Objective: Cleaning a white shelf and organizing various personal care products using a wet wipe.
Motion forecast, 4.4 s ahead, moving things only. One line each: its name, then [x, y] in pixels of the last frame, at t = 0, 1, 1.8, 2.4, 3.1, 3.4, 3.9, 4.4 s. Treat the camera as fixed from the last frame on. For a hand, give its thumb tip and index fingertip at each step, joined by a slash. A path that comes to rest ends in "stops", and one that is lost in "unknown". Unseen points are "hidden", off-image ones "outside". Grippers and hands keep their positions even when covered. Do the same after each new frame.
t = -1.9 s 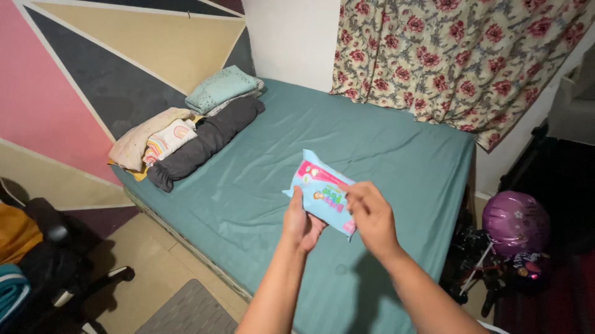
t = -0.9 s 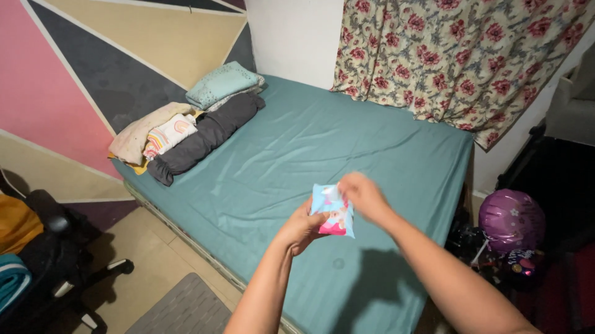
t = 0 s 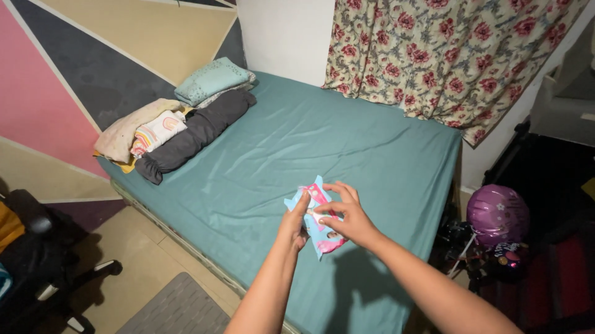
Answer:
light blue and pink wet wipes pack: [321, 219] [319, 207] [327, 235] [327, 226] [355, 220] [409, 223] outside outside
white wet wipe: hidden hidden [316, 197] [377, 256] [380, 286] [418, 290] outside outside
left hand: [304, 193]/[312, 193] [315, 186]/[316, 186] [301, 204]/[321, 208] [279, 197]/[321, 200] [358, 217]/[355, 212] [409, 217]/[407, 215] [479, 192]/[483, 202] [489, 191]/[490, 193]
right hand: [321, 223]/[315, 209] [325, 217]/[326, 211] [336, 175]/[330, 181] [353, 218]/[345, 221] [367, 239]/[363, 238] [418, 243]/[413, 240] outside outside

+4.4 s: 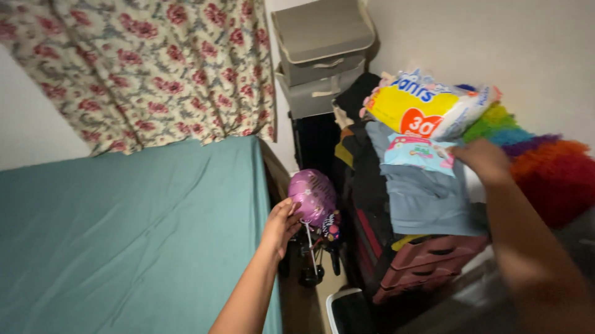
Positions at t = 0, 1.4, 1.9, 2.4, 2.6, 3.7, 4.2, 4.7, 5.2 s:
white wet wipe: [474, 184] outside hidden hidden hidden hidden hidden hidden hidden
left hand: [288, 203]/[293, 199] outside unknown
right hand: [446, 154]/[465, 162] outside unknown

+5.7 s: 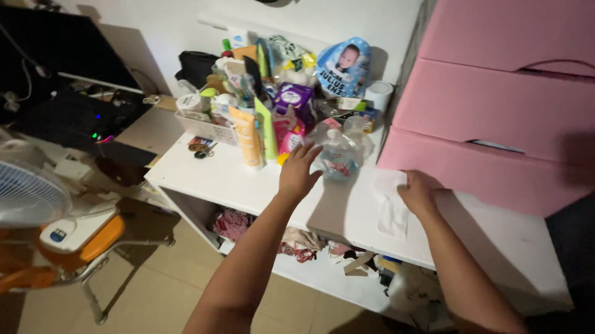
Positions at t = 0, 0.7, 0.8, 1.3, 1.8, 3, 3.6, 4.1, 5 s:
white wet wipe: [391, 202] [402, 193] stops
teal and pink baby wipes pack: [338, 163] [348, 169] [350, 165] [327, 156] [298, 205] [333, 155] stops
clear plastic bag: [337, 150] [347, 159] [348, 154] [324, 158] [288, 206] [174, 217] [251, 203] [225, 205] [222, 204]
small pink box: hidden [334, 127] [334, 127] [334, 127] [334, 127] [334, 127] [334, 127] [334, 127] [329, 112]
left hand: [321, 174]/[320, 147] [333, 145]/[336, 140] [335, 147]/[341, 137] [290, 154]/[290, 141] [254, 197]/[266, 199] [152, 227]/[162, 222] [222, 205]/[211, 206] [200, 200]/[207, 190] [208, 186]/[210, 179]
right hand: [398, 186]/[399, 171] [374, 166]/[354, 174] [367, 165]/[357, 166] [364, 163]/[360, 130] [317, 220]/[327, 170] [336, 157]/[355, 151] [291, 179]/[296, 156] [237, 207]/[229, 199] [323, 127]/[331, 123]

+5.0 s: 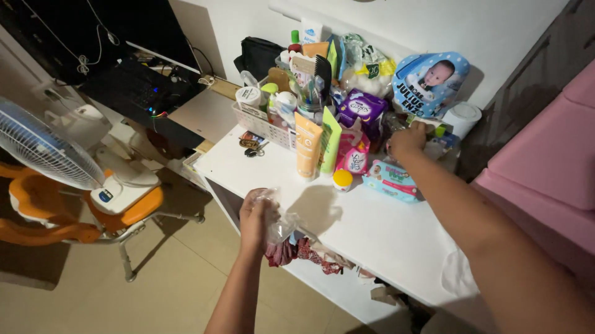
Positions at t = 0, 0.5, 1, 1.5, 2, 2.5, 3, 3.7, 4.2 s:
clear plastic bag: [277, 221] [354, 171] [382, 138] [386, 140] [397, 130] [313, 202] [292, 229] stops
small pink box: [406, 136] [406, 125] [466, 132] [470, 135] [470, 115] [432, 129] [398, 142] stops
round clear container with white lid: hidden hidden hidden hidden [412, 101] [328, 175] [304, 187] [295, 184] [298, 184]
purple sanitary pad pack: [363, 111] [363, 111] [363, 111] [363, 111] [363, 111] [363, 111] [363, 111] [373, 102] [357, 109]
left hand: [266, 201]/[269, 192] [367, 166]/[353, 165] [414, 145]/[412, 145] [414, 142]/[411, 142] [423, 105]/[410, 103] [331, 186]/[325, 170] [301, 199]/[299, 199] [293, 198]/[291, 198] [295, 197]/[293, 197]
right hand: [391, 147]/[401, 144] [406, 122]/[410, 114] [457, 144]/[481, 121] [462, 146]/[478, 124] [464, 119]/[487, 103] [393, 143]/[396, 142] [371, 126]/[396, 89] [388, 104]/[384, 84] [373, 118]/[371, 89]

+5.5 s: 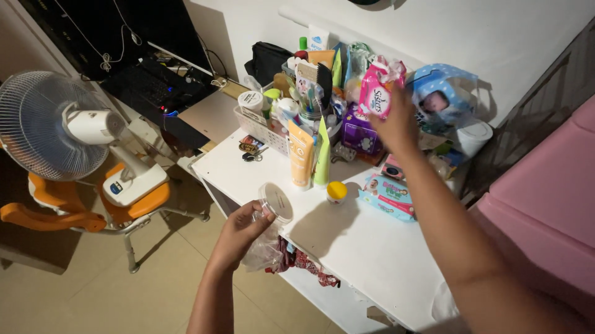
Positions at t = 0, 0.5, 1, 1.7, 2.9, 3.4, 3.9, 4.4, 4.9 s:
clear plastic bag: [261, 250] [264, 249] [265, 251] [264, 252] [260, 254] [259, 255] [251, 248] [266, 210] [261, 218]
round clear container with white lid: [275, 202] [277, 203] [278, 203] [276, 204] [270, 205] [270, 204] [263, 202] [271, 165] [259, 168]
blue baby photo fan: [441, 96] [441, 96] [457, 89] [456, 96] stops
small jar with yellow lid: [337, 192] [337, 192] [337, 192] [357, 174] [366, 169] stops
green tube: [322, 154] [322, 154] [322, 154] [322, 154] [354, 140] [331, 167] stops
orange tube: [300, 155] [300, 155] [300, 155] [300, 155] [300, 155] [297, 152] [330, 135] stops
left hand: [271, 216]/[272, 215] [273, 216]/[274, 214] [275, 217]/[275, 216] [272, 218]/[271, 217] [267, 217]/[269, 216] [267, 219]/[267, 217] [260, 212]/[260, 210] [270, 178]/[269, 178] [252, 189]/[252, 189]
right hand: [368, 118]/[394, 81] [402, 144]/[414, 126] [435, 98]/[445, 89] [355, 184]/[360, 167] [354, 149]/[367, 126] [299, 149]/[303, 129] [334, 124]/[336, 108] [338, 118]/[332, 109] [333, 127]/[332, 106]

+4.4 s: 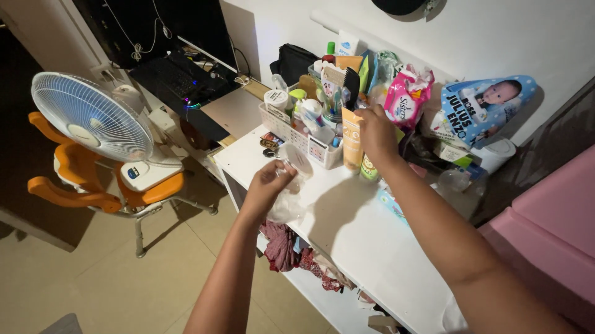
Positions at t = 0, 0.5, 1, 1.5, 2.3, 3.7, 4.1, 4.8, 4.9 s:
clear plastic bag: [286, 204] [282, 212] [242, 231] [60, 286] outside outside outside outside outside
round clear container with white lid: [296, 161] [284, 163] [260, 173] [88, 268] outside outside outside outside outside
left hand: [293, 173]/[292, 173] [276, 183]/[275, 183] [228, 200]/[234, 199] [20, 309]/[51, 279] outside outside outside outside outside
right hand: [363, 122]/[358, 112] [358, 129]/[361, 109] [277, 171]/[267, 165] [96, 259]/[91, 257] outside outside outside outside outside

